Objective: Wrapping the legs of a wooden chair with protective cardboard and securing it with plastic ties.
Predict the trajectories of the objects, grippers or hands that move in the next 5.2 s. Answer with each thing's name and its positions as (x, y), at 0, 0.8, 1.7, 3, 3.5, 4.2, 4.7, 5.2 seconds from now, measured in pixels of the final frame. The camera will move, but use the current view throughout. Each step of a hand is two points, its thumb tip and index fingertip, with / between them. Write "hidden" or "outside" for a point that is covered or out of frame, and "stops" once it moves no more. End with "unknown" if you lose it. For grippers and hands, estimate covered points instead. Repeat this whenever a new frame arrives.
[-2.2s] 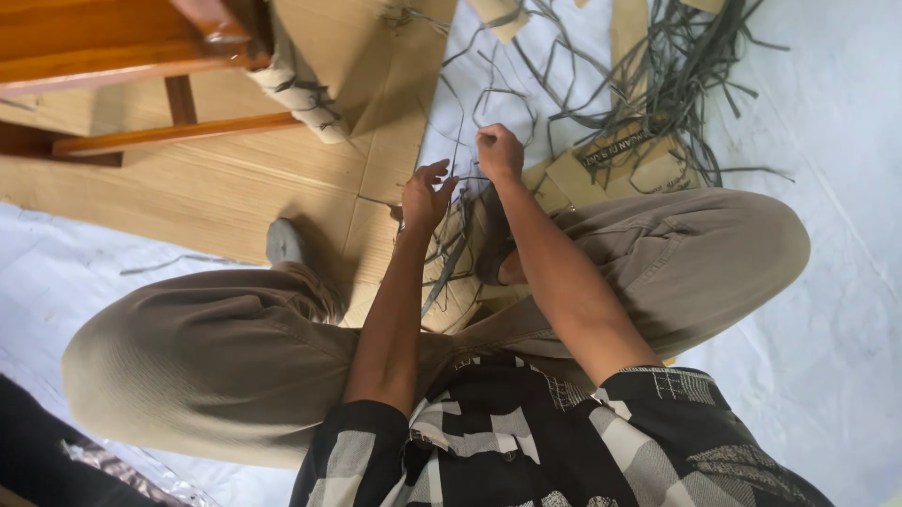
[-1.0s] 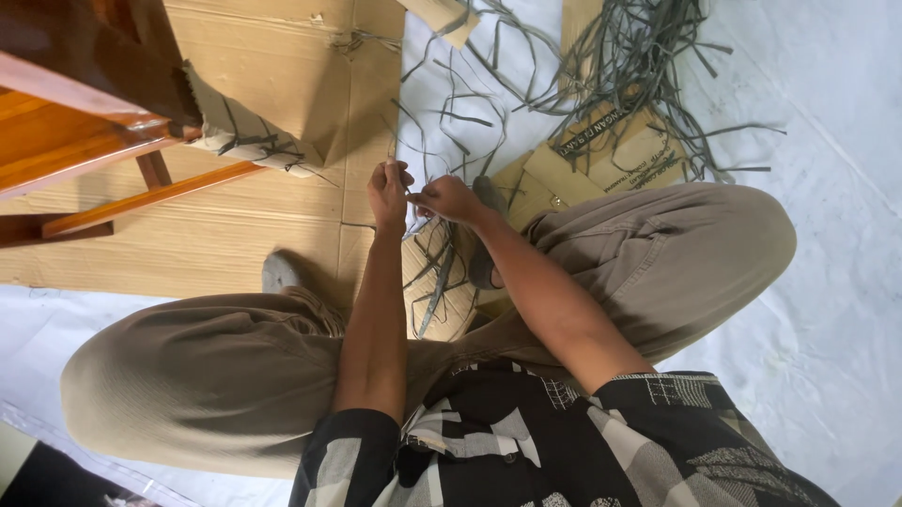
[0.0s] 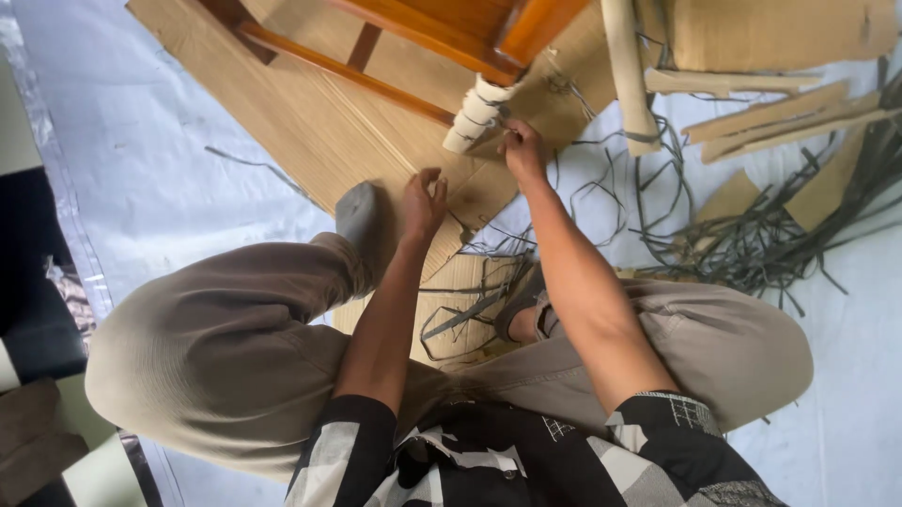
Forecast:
gray plastic tie strip: (496, 125) (445, 133) (449, 170) (454, 166) (454, 160) (459, 155) stops
left hand: (444, 182)/(440, 171) (436, 137)/(438, 141) (450, 160)/(444, 161) (462, 178)/(460, 173) (452, 168)/(451, 166) (444, 143)/(457, 148) (456, 157)/(455, 152) (459, 163)/(460, 149)
right hand: (506, 131)/(501, 127) (499, 135)/(500, 129) (463, 194)/(465, 183) (454, 160)/(456, 156) (466, 167)/(457, 159) stops

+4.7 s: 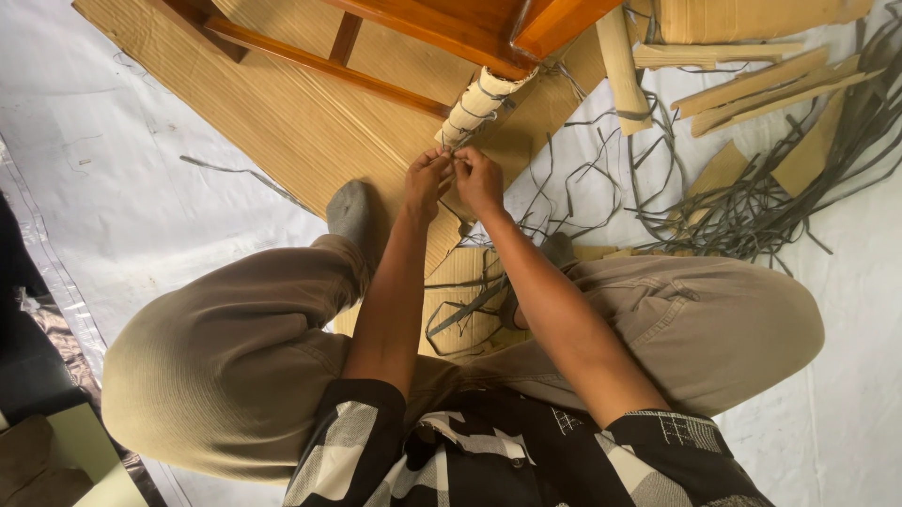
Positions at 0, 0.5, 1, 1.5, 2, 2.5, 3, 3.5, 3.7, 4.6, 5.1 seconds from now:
left hand: (448, 156)/(447, 151) (451, 163)/(452, 148) (455, 169)/(453, 163) (447, 167)/(443, 173) (430, 150)/(428, 160) (426, 156)/(426, 162) (443, 163)/(449, 163) (447, 157)/(447, 163) (440, 147)/(445, 151) (454, 156)/(454, 155) (454, 159)/(452, 158)
right hand: (457, 163)/(454, 158) (458, 162)/(454, 156) (461, 171)/(453, 161) (468, 168)/(466, 162) (490, 143)/(488, 138) (492, 143)/(491, 141) (456, 158)/(455, 148) (457, 160)/(453, 158) (457, 159)/(451, 157) (463, 158)/(461, 152) (459, 161)/(458, 160)

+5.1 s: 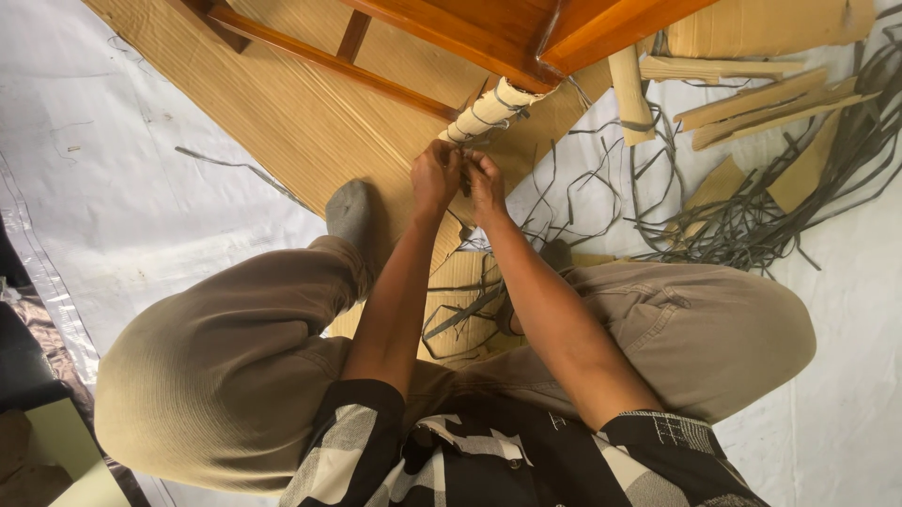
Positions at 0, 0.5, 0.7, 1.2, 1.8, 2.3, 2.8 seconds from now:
left hand: (456, 154)/(454, 153) (456, 157)/(455, 154) (455, 159)/(456, 156) (459, 162)/(461, 160) (454, 155)/(455, 151) (456, 152)/(454, 156) (438, 139)/(444, 145)

